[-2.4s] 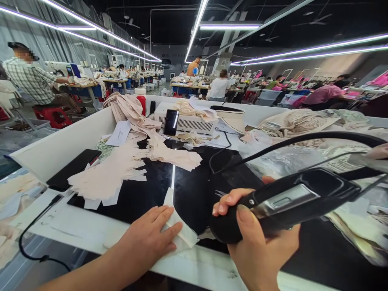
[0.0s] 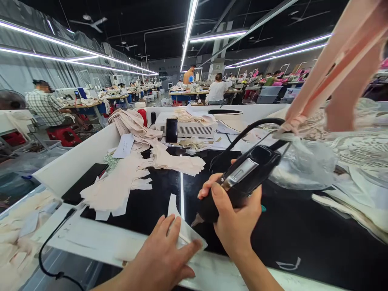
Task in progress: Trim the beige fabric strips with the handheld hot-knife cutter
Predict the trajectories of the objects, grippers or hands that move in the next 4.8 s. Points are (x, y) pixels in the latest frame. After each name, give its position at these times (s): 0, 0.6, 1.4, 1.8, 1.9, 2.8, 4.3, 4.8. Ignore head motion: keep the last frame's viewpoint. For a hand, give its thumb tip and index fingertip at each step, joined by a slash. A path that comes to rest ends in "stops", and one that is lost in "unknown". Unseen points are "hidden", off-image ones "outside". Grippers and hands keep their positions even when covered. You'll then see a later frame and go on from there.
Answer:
black handheld hot-knife cutter: (239, 179) (229, 172) (229, 173) (232, 175) (233, 175) (223, 166) (268, 155) (268, 155)
beige fabric piece: (187, 238) (189, 235) (188, 245) (184, 245) (183, 244) (185, 246) (172, 234) (171, 206)
left hand: (195, 279)/(199, 240) (203, 279)/(204, 236) (187, 231)/(185, 225) (174, 220)/(180, 223) (174, 222)/(181, 223) (171, 224)/(182, 223) (163, 203)/(171, 208) (146, 171)/(148, 173)
right hand: (209, 179)/(224, 179) (198, 173)/(214, 172) (197, 174)/(214, 172) (199, 176)/(218, 168) (199, 177)/(219, 163) (190, 168)/(207, 161) (203, 189)/(200, 187) (161, 179)/(163, 194)

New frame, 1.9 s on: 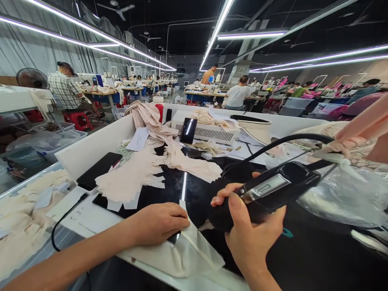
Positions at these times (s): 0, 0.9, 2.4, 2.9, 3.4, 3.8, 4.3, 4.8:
black handheld hot-knife cutter: (264, 192) (253, 180) (315, 179) stops
beige fabric piece: (192, 252) (192, 252) (186, 246) (194, 220) (194, 162) (194, 164) (195, 166) (191, 167)
left hand: (184, 227)/(191, 229) (180, 227)/(191, 229) (174, 204)/(182, 211) (163, 170)/(164, 171) (175, 146)/(173, 146) (177, 148)/(175, 145) (186, 162)/(189, 158) (183, 164)/(186, 159)
right hand: (227, 188)/(253, 176) (217, 176)/(236, 172) (227, 202)/(221, 198) (179, 181)/(176, 196) (202, 160)/(202, 164) (206, 163)/(205, 161) (204, 161)/(201, 160) (205, 165)/(199, 164)

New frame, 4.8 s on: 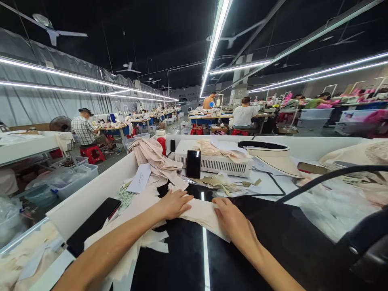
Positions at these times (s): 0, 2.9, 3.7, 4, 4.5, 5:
black handheld hot-knife cutter: (370, 255) (370, 255) (370, 255) (370, 255) (375, 255) (305, 247)
beige fabric piece: hidden (194, 266) outside outside outside outside
left hand: (190, 206)/(195, 198) (172, 261)/(173, 265) outside outside outside outside

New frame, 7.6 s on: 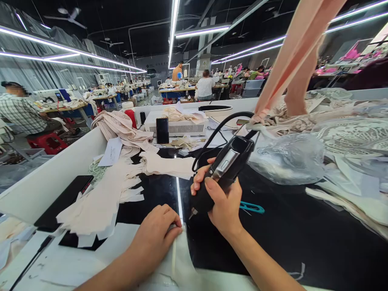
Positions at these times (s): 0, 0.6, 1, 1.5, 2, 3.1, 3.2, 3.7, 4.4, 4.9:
black handheld hot-knife cutter: (223, 171) (217, 171) (211, 174) (197, 172) (189, 173) (184, 173) (183, 173) (174, 176) (207, 184) (219, 185)
beige fabric piece: (176, 257) (177, 257) (181, 268) (181, 274) (182, 276) (184, 275) (184, 275) (184, 274) (137, 224) (136, 227)
left hand: (173, 226)/(178, 230) (172, 225)/(177, 223) (190, 243)/(185, 252) (184, 244)/(187, 239) (185, 241)/(189, 236) (186, 237)/(189, 239) (186, 238)/(189, 239) (185, 236)/(189, 240) (174, 232)/(182, 229) (186, 236)/(188, 244)
right hand: (203, 173)/(210, 163) (198, 176)/(203, 165) (195, 179)/(202, 166) (195, 178)/(203, 167) (196, 177)/(205, 166) (192, 177)/(202, 166) (191, 177)/(201, 166) (186, 177)/(195, 167) (208, 180)/(219, 168) (204, 186)/(215, 172)

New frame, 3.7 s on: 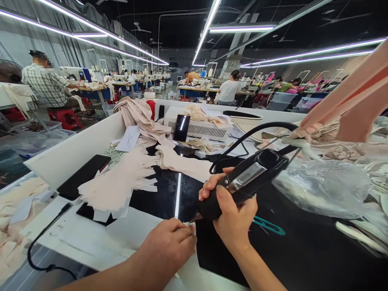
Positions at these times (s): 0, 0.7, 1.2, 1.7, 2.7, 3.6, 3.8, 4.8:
black handheld hot-knife cutter: (244, 181) (286, 194) (273, 196) (267, 196) (267, 193) (270, 196) (269, 196) (289, 204)
beige fabric piece: (187, 272) (148, 213) (145, 215) stops
left hand: (192, 236)/(195, 241) (184, 230)/(191, 229) (193, 237)/(194, 244) (193, 225)/(192, 236) (197, 229)/(193, 238) (196, 229)/(194, 239) (196, 229)/(193, 239) (195, 232)/(190, 240)
right hand: (213, 181)/(224, 173) (242, 190)/(254, 179) (234, 194)/(249, 183) (231, 194)/(247, 188) (230, 193)/(245, 184) (231, 195)/(249, 185) (234, 194)/(248, 189) (245, 201)/(256, 190)

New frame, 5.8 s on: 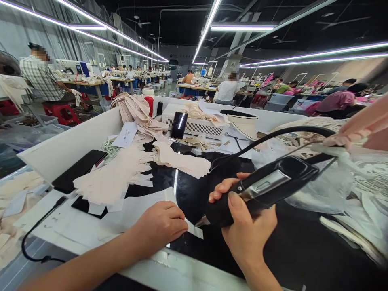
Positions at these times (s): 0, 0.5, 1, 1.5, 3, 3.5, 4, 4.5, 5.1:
black handheld hot-knife cutter: (263, 188) (259, 191) (272, 198) (270, 197) (249, 178) (242, 178) (242, 187) (243, 191) (256, 188)
beige fabric piece: (138, 209) (137, 207) (138, 208) (138, 208) (164, 231) (163, 231) (162, 236) (163, 236) (174, 225)
left hand: (188, 226)/(184, 232) (187, 226)/(185, 232) (188, 225)/(185, 232) (188, 226)/(185, 232) (181, 232)/(188, 220) (181, 232)/(189, 221) (181, 234)/(192, 221) (183, 235)/(194, 216) (163, 218)/(175, 226)
right hand: (226, 184)/(240, 177) (221, 191)/(233, 182) (233, 195)/(244, 185) (230, 194)/(242, 185) (221, 177)/(228, 178) (217, 179)/(222, 178) (214, 186)/(218, 179) (214, 190)/(223, 181) (223, 183)/(232, 176)

